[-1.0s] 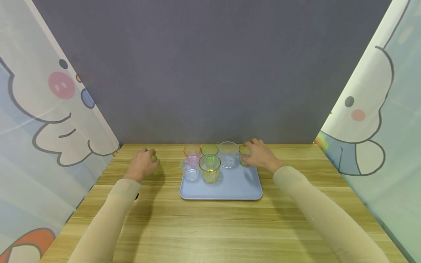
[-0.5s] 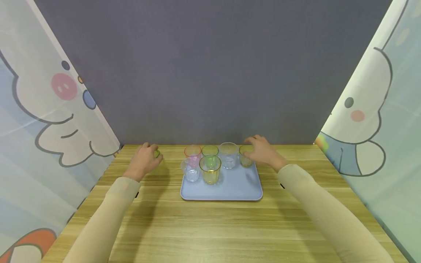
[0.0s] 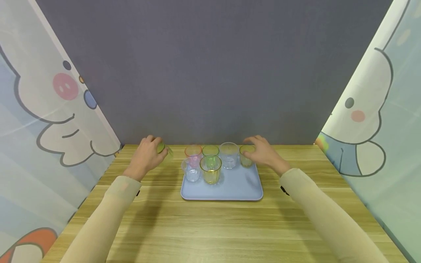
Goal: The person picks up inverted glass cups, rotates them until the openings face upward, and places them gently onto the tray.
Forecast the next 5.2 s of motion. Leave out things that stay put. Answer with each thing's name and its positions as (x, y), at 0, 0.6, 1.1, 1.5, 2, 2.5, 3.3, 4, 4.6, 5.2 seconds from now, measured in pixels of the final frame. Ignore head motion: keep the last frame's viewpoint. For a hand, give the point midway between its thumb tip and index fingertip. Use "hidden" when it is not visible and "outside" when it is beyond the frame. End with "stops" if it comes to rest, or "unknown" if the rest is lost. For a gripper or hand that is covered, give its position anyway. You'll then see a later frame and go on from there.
tall green glass cup: (162, 155) (167, 152) (175, 152) (183, 152) (195, 152) (201, 155) (209, 160) (216, 165) (218, 166) (223, 161)
left hand: (160, 146) (164, 143) (167, 143) (174, 143) (187, 145) (190, 150) (198, 154) (206, 160) stops
right hand: (245, 147) (244, 149) (243, 150) (242, 151) (239, 153) (236, 156) (229, 158) (225, 162) (227, 163) (234, 157)

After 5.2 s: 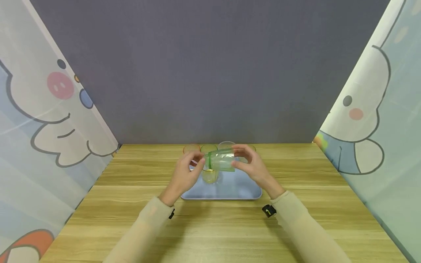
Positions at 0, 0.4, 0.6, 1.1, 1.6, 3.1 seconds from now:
tall green glass cup: (222, 160) (231, 157) (232, 157) (235, 159) (235, 162) (233, 169)
left hand: (203, 160) (204, 177) (205, 184) (203, 198) (201, 203) (201, 204)
right hand: (233, 156) (239, 153) (239, 152) (236, 157) (236, 159) (229, 166)

